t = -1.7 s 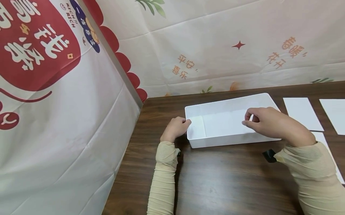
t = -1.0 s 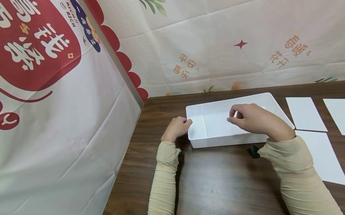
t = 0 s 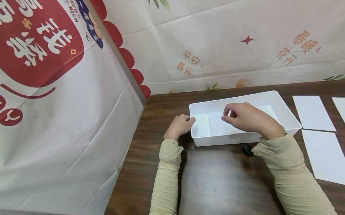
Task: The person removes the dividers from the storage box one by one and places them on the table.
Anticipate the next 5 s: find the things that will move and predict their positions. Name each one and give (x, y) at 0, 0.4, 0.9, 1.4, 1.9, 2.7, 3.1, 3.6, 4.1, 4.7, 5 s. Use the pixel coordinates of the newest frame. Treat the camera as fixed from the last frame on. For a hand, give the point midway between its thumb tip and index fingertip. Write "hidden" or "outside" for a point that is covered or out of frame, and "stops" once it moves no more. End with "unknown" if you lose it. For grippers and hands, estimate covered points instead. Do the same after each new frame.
right hand: (228, 119) (227, 119) (224, 119) (221, 121) (218, 121) (215, 123) (214, 124) (214, 127) (216, 127) stops

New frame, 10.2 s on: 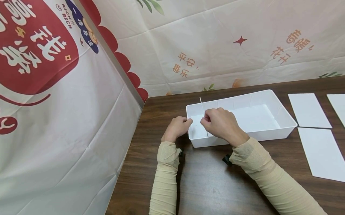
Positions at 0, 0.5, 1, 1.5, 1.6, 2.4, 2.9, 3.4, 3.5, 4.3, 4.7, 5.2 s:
right hand: (214, 122) (214, 121) (214, 121) (213, 120) (214, 120) (214, 119) (214, 119) (215, 118) (215, 117) (217, 116) stops

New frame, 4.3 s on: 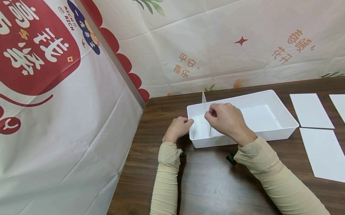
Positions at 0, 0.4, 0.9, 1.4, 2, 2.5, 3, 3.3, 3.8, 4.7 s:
white plastic divider: (208, 113) (207, 113) (207, 113) (208, 113) (210, 112) (221, 109) (239, 107) (245, 109) (255, 110) (284, 108)
right hand: (217, 116) (218, 116) (218, 115) (219, 114) (221, 113) (233, 110) (251, 108) (257, 109) (269, 109) (300, 106)

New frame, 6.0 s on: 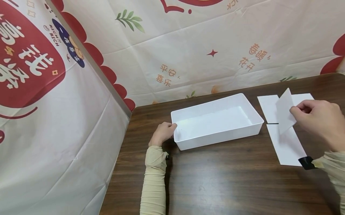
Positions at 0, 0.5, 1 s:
white plastic divider: (286, 111) (304, 117) hidden
right hand: (300, 111) (317, 115) unknown

